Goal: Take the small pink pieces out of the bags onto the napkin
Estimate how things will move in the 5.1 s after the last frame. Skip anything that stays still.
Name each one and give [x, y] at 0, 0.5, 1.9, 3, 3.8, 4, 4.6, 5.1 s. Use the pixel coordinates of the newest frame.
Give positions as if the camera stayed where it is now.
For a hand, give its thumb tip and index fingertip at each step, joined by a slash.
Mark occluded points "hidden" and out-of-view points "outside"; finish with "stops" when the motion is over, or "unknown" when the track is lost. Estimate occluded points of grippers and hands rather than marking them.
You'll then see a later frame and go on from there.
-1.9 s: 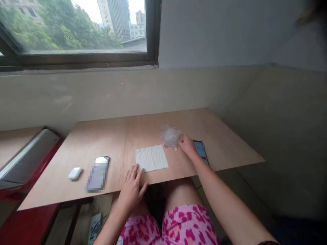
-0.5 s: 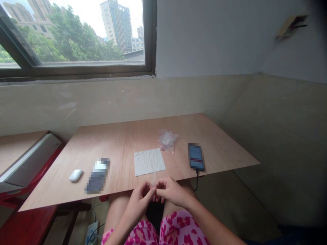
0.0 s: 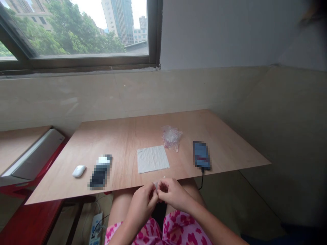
small clear plastic bag: [156, 186] [155, 184] [146, 157] [149, 157] [149, 157] [149, 157] [141, 150] [142, 153]
left hand: [156, 191]/[155, 199] [156, 195]/[157, 183] [147, 164]/[147, 157] [147, 160]/[148, 153] [145, 161]/[147, 152] [146, 158]/[149, 153] [143, 147]/[145, 144] [147, 157]/[147, 148]
right hand: [157, 194]/[159, 195] [158, 187]/[162, 185] [155, 162]/[151, 148] stops

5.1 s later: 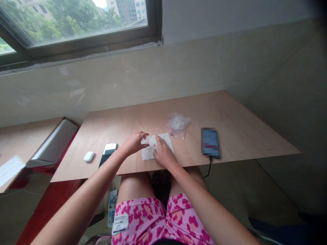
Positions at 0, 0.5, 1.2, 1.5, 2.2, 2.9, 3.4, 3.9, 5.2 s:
small clear plastic bag: [145, 141] [154, 145] [153, 144] [150, 144] [146, 141] [145, 138] [148, 139] [147, 140] [135, 130]
left hand: [149, 145]/[150, 136] [152, 148]/[154, 144] [152, 152]/[152, 141] [150, 152]/[151, 140] [148, 146]/[150, 138] [140, 135]/[142, 133] [139, 133]/[139, 134] [140, 134]/[139, 135] [132, 134]/[134, 132]
right hand: [156, 150]/[156, 135] [156, 150]/[156, 135] [156, 150]/[156, 135] [156, 149]/[156, 135] [157, 148]/[153, 138] [151, 143]/[148, 142] [149, 152]/[146, 139] [153, 149]/[149, 138] [178, 129]/[177, 130]

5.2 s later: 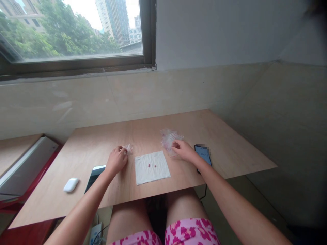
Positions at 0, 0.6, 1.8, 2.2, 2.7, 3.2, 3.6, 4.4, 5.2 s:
small clear plastic bag: [171, 148] [156, 194] [156, 208] [157, 210] [159, 209] [160, 212] [156, 217] [156, 219] [145, 201]
left hand: [125, 154]/[126, 151] [152, 185]/[151, 184] [160, 201]/[156, 210] [159, 204]/[157, 215] [155, 206]/[153, 214] [164, 216]/[161, 194] [166, 216]/[163, 199] [169, 225]/[166, 204] [153, 205]/[152, 191]
right hand: [172, 148]/[172, 149] [161, 187]/[161, 186] [159, 208]/[159, 212] [159, 211]/[158, 217] [163, 203]/[167, 208] [162, 208]/[167, 204] [162, 206]/[155, 210] [164, 214]/[161, 218] [166, 185]/[160, 182]

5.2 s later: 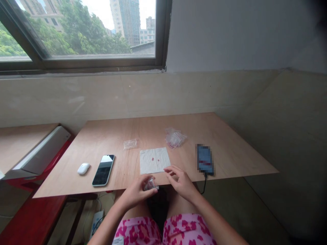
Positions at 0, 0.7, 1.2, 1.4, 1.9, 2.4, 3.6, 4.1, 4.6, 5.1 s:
small clear plastic bag: [150, 184] [151, 157] [148, 153] [138, 147] [136, 141] [131, 142] stops
small clear plastic bag: hidden hidden hidden hidden hidden [172, 139] [164, 169] [157, 197] stops
left hand: [157, 190]/[155, 180] [150, 163]/[150, 157] [152, 157]/[151, 150] [140, 141]/[146, 144] [136, 139]/[138, 136] [138, 145]/[140, 141] [155, 180]/[156, 178] [159, 193]/[155, 204] [158, 197]/[156, 204] [164, 205]/[161, 182]
right hand: [169, 176]/[164, 172] [156, 163]/[153, 151] [161, 159]/[156, 148] [162, 157]/[157, 150] [158, 158]/[154, 153] [171, 143]/[168, 140] [166, 166]/[166, 167] [155, 202]/[156, 204] [159, 198]/[162, 202] [162, 193]/[164, 192]

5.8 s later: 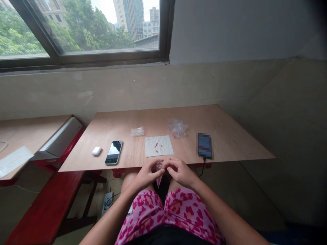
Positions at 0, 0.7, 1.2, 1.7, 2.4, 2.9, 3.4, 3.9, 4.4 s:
small clear plastic bag: [159, 171] [157, 170] [157, 172] [154, 169] [154, 143] [157, 143] [146, 127] [143, 130] [141, 129]
left hand: [165, 171]/[165, 161] [163, 172]/[165, 170] [165, 177]/[166, 169] [159, 167]/[160, 162] [152, 147]/[153, 141] [152, 147]/[155, 143] [147, 124]/[149, 127] [143, 132]/[142, 126] [146, 136]/[145, 129]
right hand: [167, 168]/[163, 170] [166, 176]/[158, 173] [166, 181]/[156, 170] [169, 162]/[164, 157] [160, 149]/[158, 138] [162, 148]/[158, 139] [160, 148]/[158, 138] [161, 147]/[158, 138] [174, 134]/[173, 128]

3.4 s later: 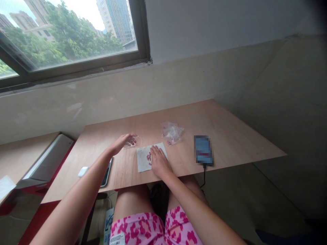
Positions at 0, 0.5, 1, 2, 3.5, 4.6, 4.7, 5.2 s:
small clear plastic bag: [131, 141] [132, 142] [129, 141] [122, 147] stops
small clear plastic bag: hidden hidden [166, 139] [158, 171] [153, 195] [152, 193] stops
left hand: [133, 136]/[137, 138] [133, 143]/[132, 136] [137, 147]/[136, 139] [146, 179]/[149, 177] [150, 201]/[151, 206] [155, 197]/[156, 186] [154, 196]/[155, 185] [156, 198]/[154, 181]
right hand: [153, 160]/[150, 149] [154, 159]/[150, 149] [166, 143]/[164, 136] [158, 169]/[158, 169] [157, 199]/[157, 204] [157, 188]/[160, 194] [156, 187]/[157, 191] [152, 195]/[151, 201]

